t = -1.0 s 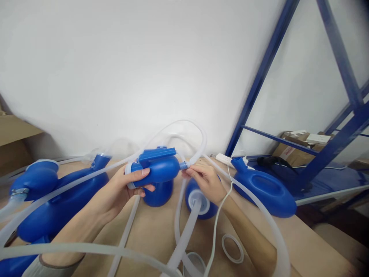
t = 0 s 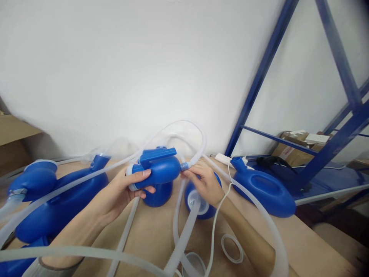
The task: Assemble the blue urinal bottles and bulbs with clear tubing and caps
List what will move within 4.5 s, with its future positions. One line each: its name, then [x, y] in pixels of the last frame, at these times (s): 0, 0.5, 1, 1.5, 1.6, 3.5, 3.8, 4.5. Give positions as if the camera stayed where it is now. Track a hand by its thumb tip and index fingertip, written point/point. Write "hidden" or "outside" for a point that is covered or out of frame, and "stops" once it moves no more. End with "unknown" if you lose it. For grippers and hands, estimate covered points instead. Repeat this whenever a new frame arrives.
blue bulb with handle and clear cap: [157, 169] [151, 167] [159, 172] [166, 174] [167, 174] [92, 136] [110, 142] [167, 160]
clear corrugated tube: [58, 192] [57, 193] [57, 192] [56, 190] [56, 190] [6, 169] [17, 169] [54, 170]
left hand: [155, 170]/[152, 166] [149, 166]/[143, 167] [157, 185]/[148, 163] [165, 187]/[157, 167] [165, 187]/[157, 168] [94, 140]/[76, 117] unknown
right hand: [183, 170]/[180, 179] [188, 162]/[186, 160] [188, 163]/[203, 161] [196, 158]/[206, 144] [197, 158]/[207, 143] [203, 186]/[202, 156] [206, 184]/[205, 156] [193, 188]/[191, 174]

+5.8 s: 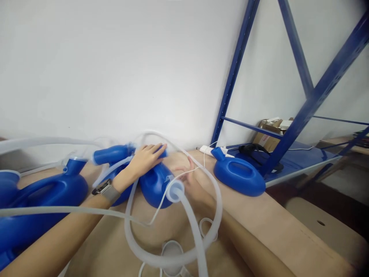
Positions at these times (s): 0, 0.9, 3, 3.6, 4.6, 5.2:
blue bulb with handle and clear cap: [158, 152] [140, 138] [135, 140] stops
blue urinal bottle with white hose cap: [157, 185] [147, 161] [140, 161] stops
clear corrugated tube: [17, 144] [110, 186] [2, 222] stops
blue urinal bottle with open neck: [239, 175] [239, 175] [206, 208] [177, 209] [177, 203] [177, 202]
white plastic ring: [150, 270] [150, 270] hidden [141, 182] [146, 190] [147, 191]
clear round cap with strap: [172, 256] [172, 256] [141, 204] [135, 206] stops
blue urinal bottle with attached tubing: [120, 187] [110, 179] [105, 178] stops
left hand: [161, 157]/[166, 146] [144, 145]/[150, 144] [126, 211]/[139, 203] [145, 184]/[153, 179] [149, 197]/[157, 178] [144, 198]/[156, 181]

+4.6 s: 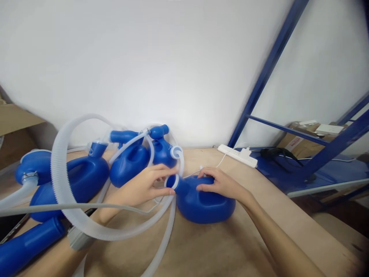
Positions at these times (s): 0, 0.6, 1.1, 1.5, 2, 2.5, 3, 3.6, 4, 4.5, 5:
left hand: [176, 190]/[181, 172] [169, 190]/[181, 175] [174, 189]/[181, 178] [169, 190]/[182, 178] [167, 189]/[183, 183] [165, 188]/[182, 181] [171, 191]/[184, 176] [173, 190]/[182, 170] [172, 192]/[183, 173] [181, 191]/[180, 174] [167, 191]/[185, 177]

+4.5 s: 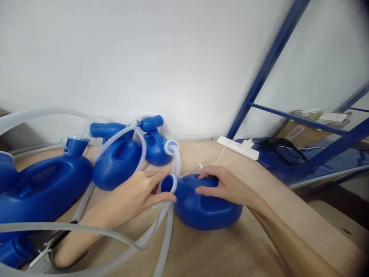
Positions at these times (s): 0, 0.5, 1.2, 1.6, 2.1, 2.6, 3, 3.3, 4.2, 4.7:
white plastic ring: [168, 185] [168, 189] [169, 189] [172, 190] [173, 190] [173, 195] [173, 191] stops
left hand: [177, 196]/[176, 173] [160, 198]/[182, 180] [158, 195]/[182, 180] [164, 198]/[182, 177] [163, 198]/[181, 176] [165, 202]/[182, 179] [171, 202]/[178, 179] [173, 202]/[175, 180] [165, 203]/[180, 180] [178, 200]/[168, 195]
right hand: [194, 189]/[201, 185] [196, 192]/[202, 185] [196, 192]/[204, 187] [196, 190]/[205, 187] [199, 192]/[204, 186] [197, 191]/[206, 189] [197, 191]/[206, 187] [198, 194]/[205, 188] stops

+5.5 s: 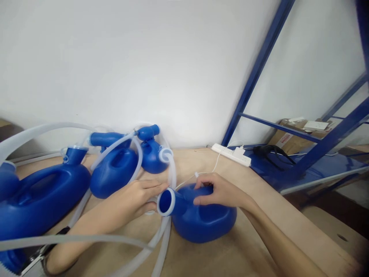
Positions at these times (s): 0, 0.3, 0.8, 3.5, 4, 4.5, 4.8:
blue urinal bottle with open neck: [204, 215] [208, 212] [221, 202] [224, 207] stops
white plastic ring: [166, 202] [189, 189] stops
blue open-ended bulb with handle: [12, 260] hidden hidden hidden hidden [90, 201] [148, 189]
left hand: [157, 200]/[172, 187] [140, 203]/[157, 188] [152, 213]/[165, 192] unknown
right hand: [191, 202]/[197, 194] [199, 201]/[203, 192] [211, 189]/[214, 184] [193, 192]/[200, 192] [194, 188]/[202, 189] [196, 185]/[195, 177] [194, 187]/[184, 166]

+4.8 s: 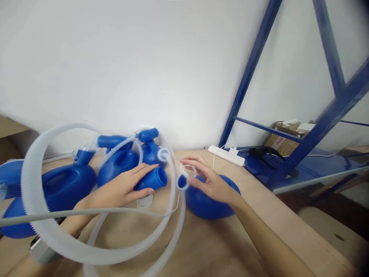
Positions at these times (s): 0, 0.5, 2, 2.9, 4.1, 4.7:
white plastic ring: [189, 170] [168, 178] [175, 173] [176, 173] [178, 176] [175, 181]
blue open-ended bulb with handle: [147, 181] [150, 183] [154, 172] [153, 176] [155, 179] [154, 185]
left hand: [151, 187]/[157, 166] [157, 197]/[159, 170] [151, 178]/[147, 162] [148, 188]/[153, 164] [155, 193]/[153, 168] [152, 175]/[146, 200]
right hand: [185, 178]/[178, 162] [165, 196]/[158, 168] [172, 184]/[170, 160] [174, 177]/[167, 163] [175, 185]/[170, 162] [177, 195]/[168, 168]

